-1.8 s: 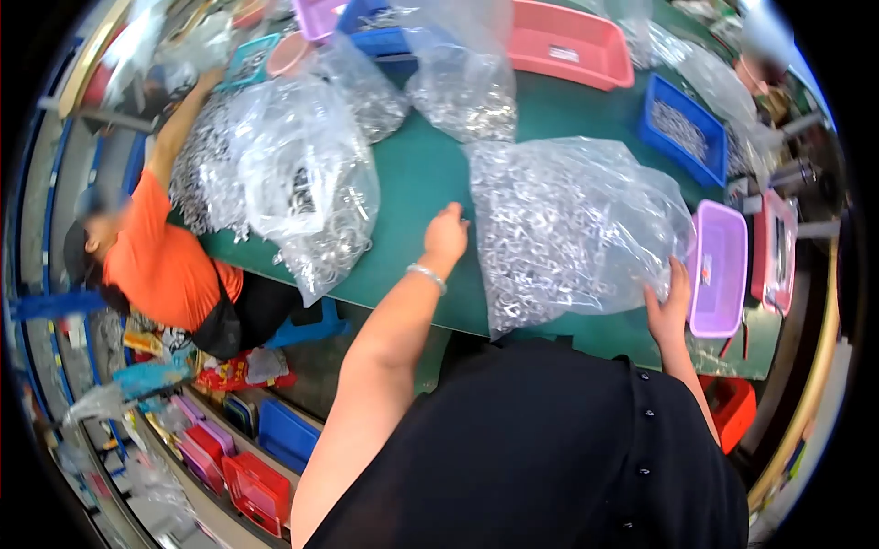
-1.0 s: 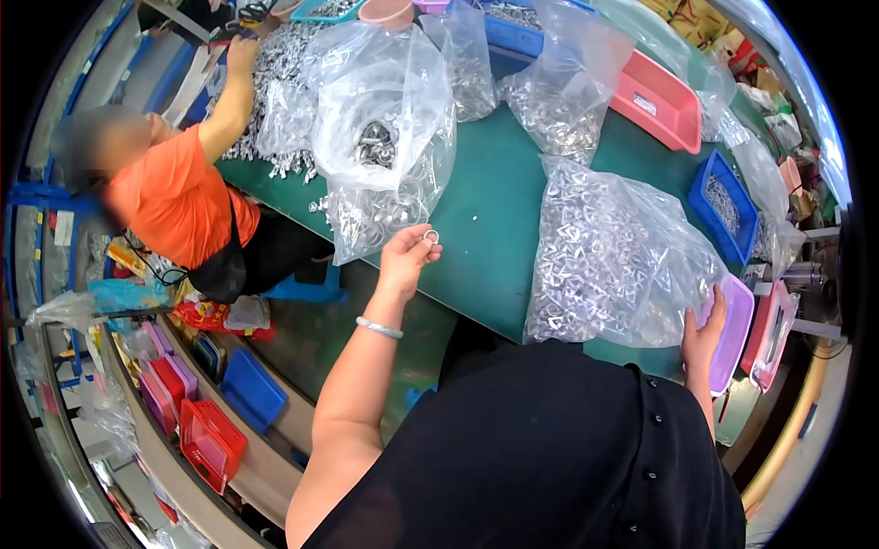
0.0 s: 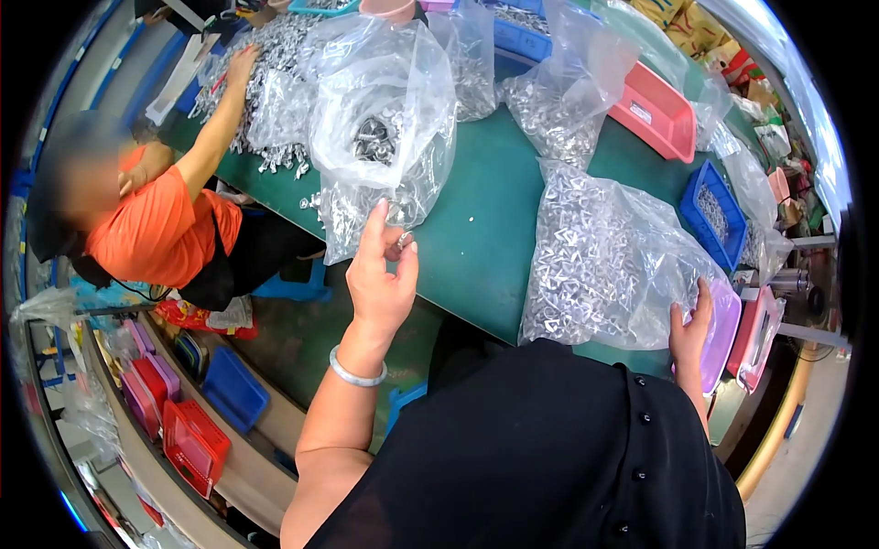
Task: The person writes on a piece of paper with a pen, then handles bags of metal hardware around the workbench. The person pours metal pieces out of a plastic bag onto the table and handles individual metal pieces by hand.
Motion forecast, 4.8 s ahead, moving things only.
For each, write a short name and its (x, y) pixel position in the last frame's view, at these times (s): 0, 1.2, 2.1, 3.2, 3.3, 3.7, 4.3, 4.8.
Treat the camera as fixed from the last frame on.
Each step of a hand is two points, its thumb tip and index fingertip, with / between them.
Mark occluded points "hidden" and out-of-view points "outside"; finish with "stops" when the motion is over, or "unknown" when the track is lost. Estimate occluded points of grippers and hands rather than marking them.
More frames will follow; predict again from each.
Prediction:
large clear plastic bag: (613, 258) (613, 258) (613, 258) (613, 258) (613, 258) (624, 269) (712, 308) (665, 286)
purple plastic basket with label: (717, 336) (717, 336) (716, 342) (719, 396) (715, 398) (713, 398) (709, 390) (709, 390)
small metal ring: (405, 240) (332, 236) hidden hidden hidden hidden hidden hidden
left hand: (410, 247)/(383, 202) (341, 241)/(338, 235) (532, 239)/(529, 237) (670, 218)/(660, 187) (743, 287)/(756, 268) (643, 319)/(631, 301) (725, 322)/(725, 319) (659, 302)/(658, 292)
right hand: (679, 308)/(702, 280) (678, 328)/(699, 306) (675, 377)/(693, 370) (691, 428)/(700, 422) (688, 429)/(698, 422) (695, 416)/(713, 411) (688, 357)/(698, 350) (688, 351)/(694, 337)

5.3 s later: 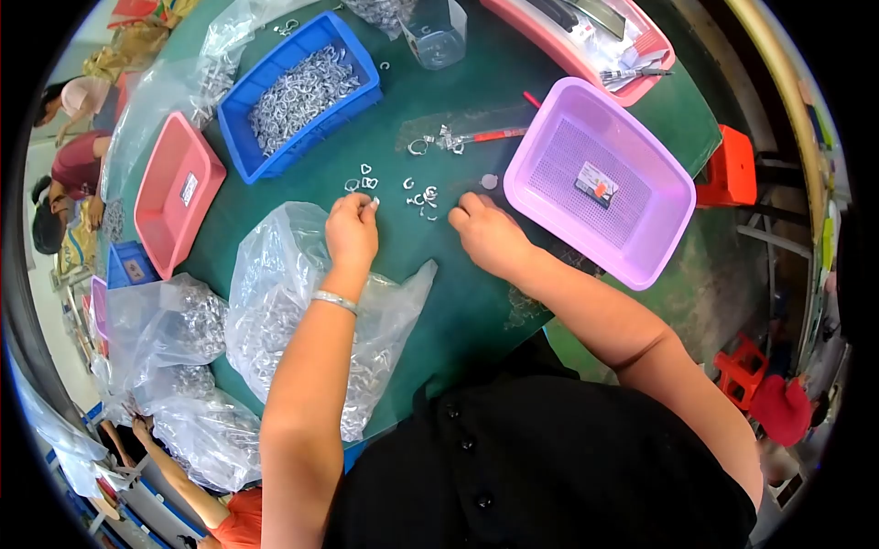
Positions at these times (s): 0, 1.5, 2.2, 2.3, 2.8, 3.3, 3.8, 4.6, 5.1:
handful of small metal pieces: (423, 199) (423, 199) (423, 199) (423, 199) (422, 200) (424, 204) (427, 207) (427, 207) (411, 227)
left hand: (372, 205)/(366, 201) (426, 236)/(440, 231) (427, 225)/(448, 227) (428, 222)/(448, 227) (393, 239)/(404, 233) (370, 245)/(383, 238) (371, 245)/(385, 241) (370, 248)/(380, 243) (435, 318)/(463, 320)
right hand: (470, 232)/(460, 223) (466, 228)/(463, 221) (459, 238)/(457, 234) (447, 250)/(444, 244) (447, 221)/(434, 208) (380, 210)/(369, 199) (429, 149)/(423, 133) (453, 169)/(443, 135) (408, 242)/(387, 208)

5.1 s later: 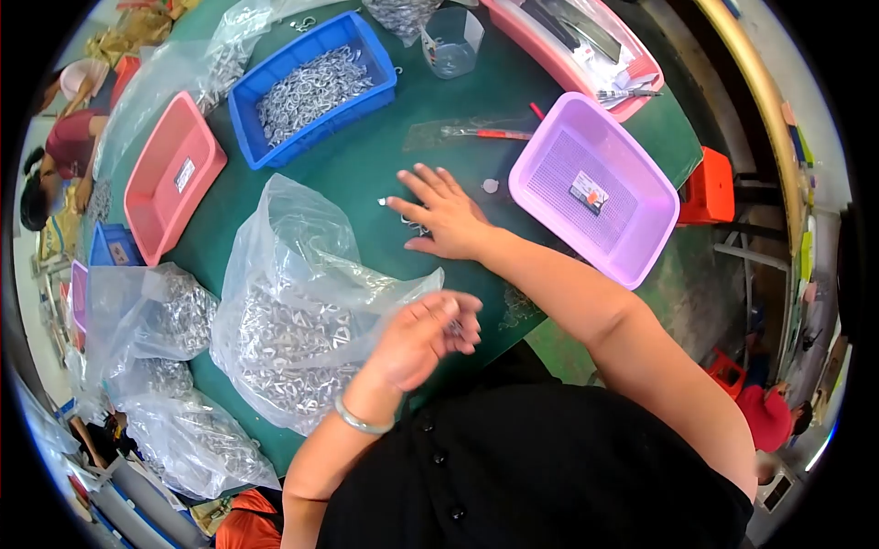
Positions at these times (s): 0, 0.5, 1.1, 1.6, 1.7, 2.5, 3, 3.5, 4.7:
handful of small metal pieces: (416, 224) (488, 360) (501, 386) (484, 398) (481, 401) (454, 418) (349, 491) (301, 491) (248, 455)
left hand: (450, 302)/(475, 307) (492, 339)/(507, 344) (498, 367)/(514, 374) (481, 338)/(502, 329) (480, 342)/(502, 332) (435, 410)/(449, 412) (329, 492)/(330, 483) (282, 489)/(286, 483) (259, 455)/(250, 453)
right hand: (413, 237)/(396, 202) (466, 273)/(460, 254) (466, 308)/(458, 294) (485, 365)/(475, 356) (491, 373)/(479, 365) (489, 404)/(477, 408) (303, 481)/(277, 483) (191, 485)/(189, 479) (125, 468)/(125, 471)

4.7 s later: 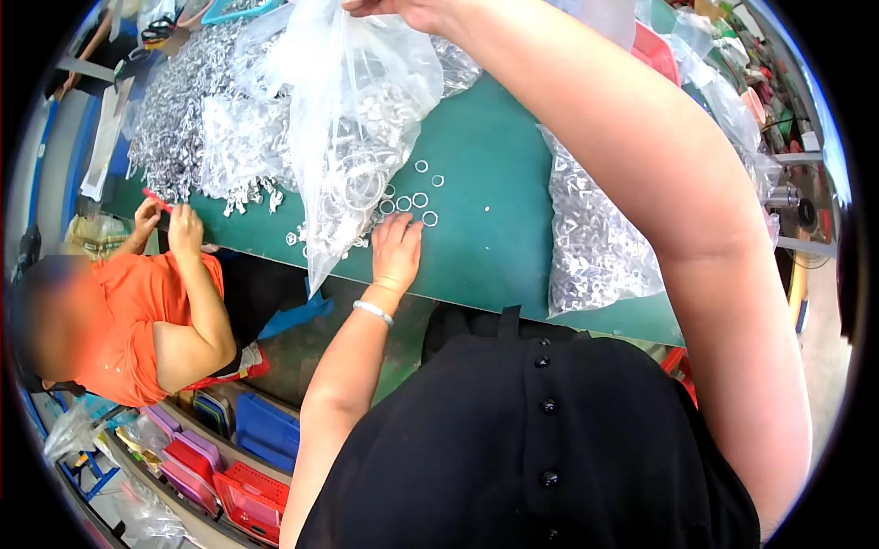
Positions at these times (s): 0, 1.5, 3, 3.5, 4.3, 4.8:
large clear plastic bag: (602, 240) (602, 240) (645, 220) (622, 213) (632, 219) (633, 219)
clear bag of metal rings with rolled top: (354, 130) (404, 148) stops
heap of triangular metal pieces: (597, 247) (597, 247) (642, 223) (611, 209) (613, 213) (606, 212)
left hand: (419, 238)/(419, 225) (559, 211)/(547, 219) (644, 281)/(647, 258) (577, 258)/(552, 248) (580, 279)/(580, 282) (590, 288)/(591, 291)
right hand: outside (682, 285)/(707, 259) (606, 235)/(592, 214) (576, 248)/(563, 243) (597, 248)/(571, 248) (581, 241)/(572, 240)

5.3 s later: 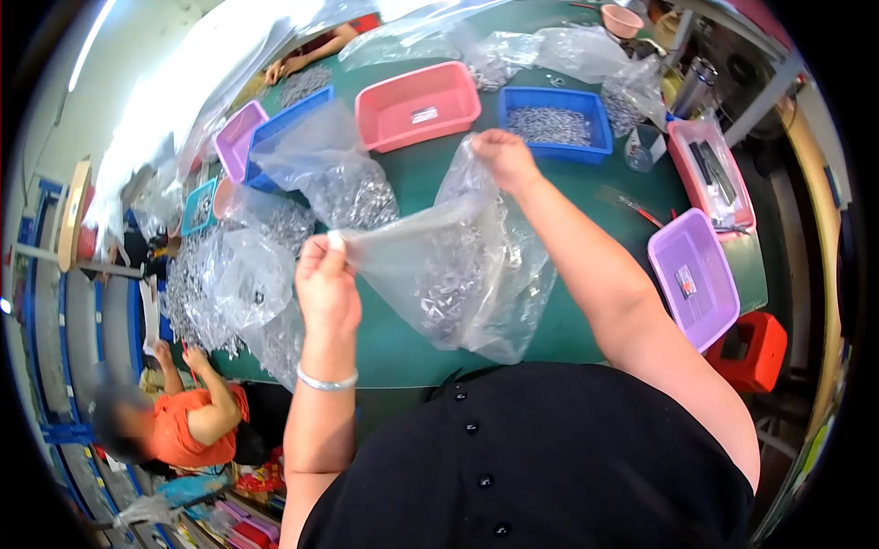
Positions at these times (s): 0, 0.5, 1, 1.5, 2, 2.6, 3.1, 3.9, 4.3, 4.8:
large clear plastic bag: (460, 261) (490, 211) (500, 247) (479, 193) (434, 123) (615, 149) (770, 209) (676, 232) (676, 223) (658, 265)
heap of triangular metal pieces: (460, 281) (491, 257) (488, 283) (494, 277) (499, 266) stops
metal swivel ring piece: hidden hidden (387, 264) (387, 264) (387, 264) (387, 264) (387, 264) (378, 251) (371, 251) (359, 258)
left hand: (333, 239)/(336, 239) (294, 142)/(299, 142) (305, 190)/(313, 187) (265, 103)/(269, 99) (179, 50)/(202, 37) (142, 70)/(185, 34) (380, 250)/(364, 240) (372, 251)/(375, 249) (367, 253)/(372, 250) (346, 262)/(355, 261)
right hand: (472, 145)/(473, 142) (574, 73)/(574, 73) (546, 135)/(539, 122) (583, 44)/(574, 49) outside unknown

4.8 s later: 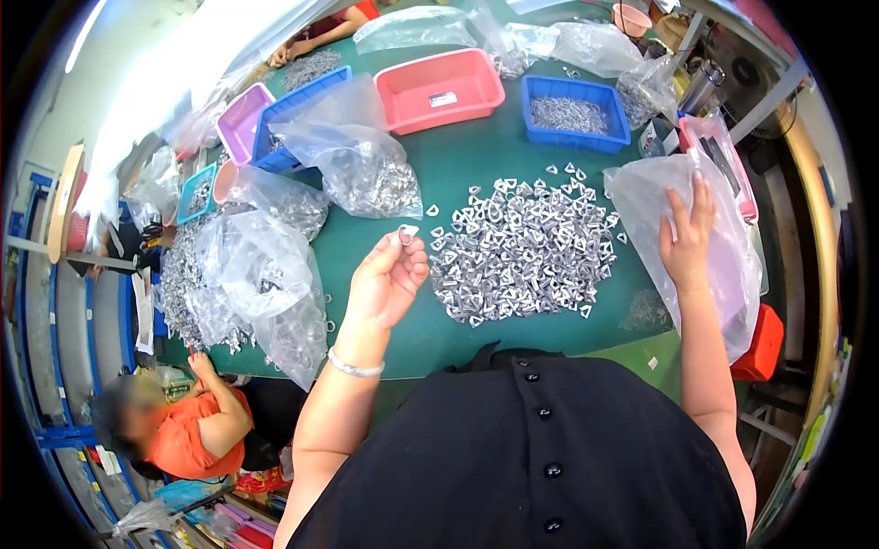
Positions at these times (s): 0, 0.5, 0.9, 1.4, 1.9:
large clear plastic bag: (689, 247) (702, 239) (714, 223) (695, 97) (633, 71)
metal swivel ring piece: (407, 233) (384, 296) (393, 326) (393, 337) (386, 393)
left hand: (394, 238)/(405, 237) (371, 305)/(379, 302) (381, 330)/(389, 329) (382, 336)/(389, 339) (379, 397)/(386, 396)
right hand: (671, 219)/(673, 185) (666, 260)/(696, 222) (707, 249)/(708, 225) (723, 123)/(708, 115) (615, 41)/(609, 43)

